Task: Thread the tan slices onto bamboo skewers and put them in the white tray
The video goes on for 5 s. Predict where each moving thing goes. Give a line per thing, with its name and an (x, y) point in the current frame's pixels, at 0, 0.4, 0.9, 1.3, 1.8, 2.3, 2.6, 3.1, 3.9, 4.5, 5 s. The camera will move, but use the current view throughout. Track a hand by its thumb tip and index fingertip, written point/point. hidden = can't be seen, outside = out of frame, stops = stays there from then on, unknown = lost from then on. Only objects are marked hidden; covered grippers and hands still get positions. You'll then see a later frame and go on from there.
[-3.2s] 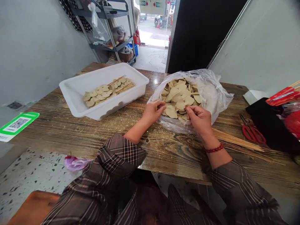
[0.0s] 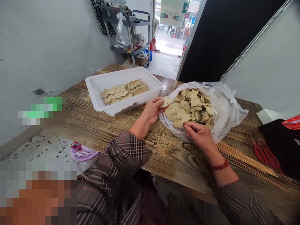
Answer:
round tan slice: (165, 101) (168, 102) (170, 103) (172, 103) (168, 103) (168, 103) (169, 103) (170, 104) (169, 102) (168, 105) (169, 105)
left hand: (166, 100)/(163, 101) (167, 102)/(165, 101) (168, 104)/(167, 102) (168, 101)/(167, 100) (170, 102)/(170, 100) (170, 101)/(170, 101) (172, 102)/(172, 102) (171, 101)/(171, 101) (177, 106)/(178, 104) stops

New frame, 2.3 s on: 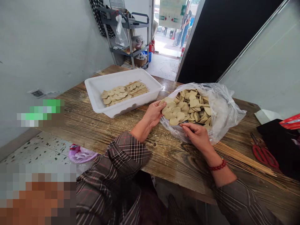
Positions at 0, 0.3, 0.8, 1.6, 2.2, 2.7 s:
left hand: (169, 102)/(169, 102) (171, 103)/(171, 103) (170, 102)/(170, 102) (176, 107)/(178, 105) stops

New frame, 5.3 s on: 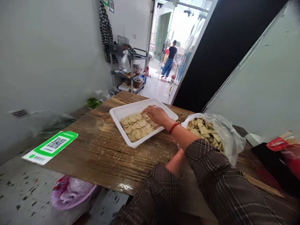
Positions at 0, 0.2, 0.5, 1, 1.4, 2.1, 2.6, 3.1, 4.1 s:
right hand: (147, 114)/(143, 114) (168, 122)/(163, 119) (232, 150)/(228, 142) (229, 173)/(227, 165) (231, 177)/(228, 173) (230, 179)/(228, 178) (229, 180)/(227, 178) (230, 178)/(229, 178) (253, 179)/(251, 166)

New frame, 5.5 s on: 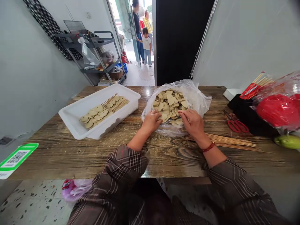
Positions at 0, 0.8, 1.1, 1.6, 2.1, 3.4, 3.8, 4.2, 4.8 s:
bamboo skewer with tan slices: (177, 111) (171, 107) (170, 111) (169, 112) (166, 116) (163, 117) (162, 118) stops
round tan slice: (164, 116) (163, 117) (164, 117) (162, 117) (157, 114) stops
left hand: (161, 120)/(162, 118) (161, 121)/(162, 119) (160, 121)/(162, 117) (159, 119)/(160, 119) (156, 114)/(157, 112) stops
right hand: (180, 115)/(177, 113) (178, 113)/(172, 109) (174, 115)/(169, 112) (175, 115)/(170, 111) (177, 116)/(172, 111) (171, 117)/(168, 117) (169, 123)/(163, 120) (168, 126)/(162, 123) (167, 126)/(162, 123)

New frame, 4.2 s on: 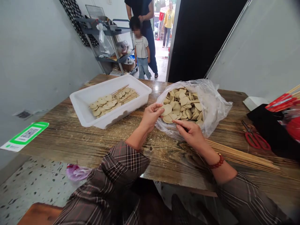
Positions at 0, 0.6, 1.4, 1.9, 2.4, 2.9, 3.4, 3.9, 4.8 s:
round tan slice: (166, 110) (168, 110) (170, 113) (169, 113) (171, 115) (171, 114) (173, 115) (174, 115) hidden
left hand: (167, 109)/(164, 108) (168, 110)/(165, 108) (171, 113)/(170, 113) (168, 111)/(166, 110) (170, 112)/(169, 112) (172, 113)/(170, 112) (169, 115)/(171, 113) (170, 117)/(172, 109) (169, 108)/(167, 115)

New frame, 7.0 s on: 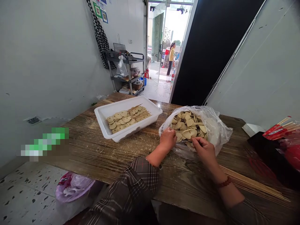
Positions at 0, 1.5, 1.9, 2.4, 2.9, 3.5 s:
bamboo skewer with tan slices: (189, 134) (190, 134) (188, 133) (187, 135) (181, 138) (181, 139)
round tan slice: hidden (179, 135) (177, 136) (175, 130) (172, 126) (173, 125)
left hand: (175, 137)/(174, 136) (176, 135)/(177, 136) (174, 134)/(175, 135) (175, 128)/(173, 128) (174, 128)/(172, 124) (172, 126)/(172, 123)
right hand: (192, 139)/(190, 142) (192, 138)/(191, 143) (192, 139)/(191, 143) (193, 139)/(192, 143) (188, 145)/(188, 150) (187, 147)/(186, 150)

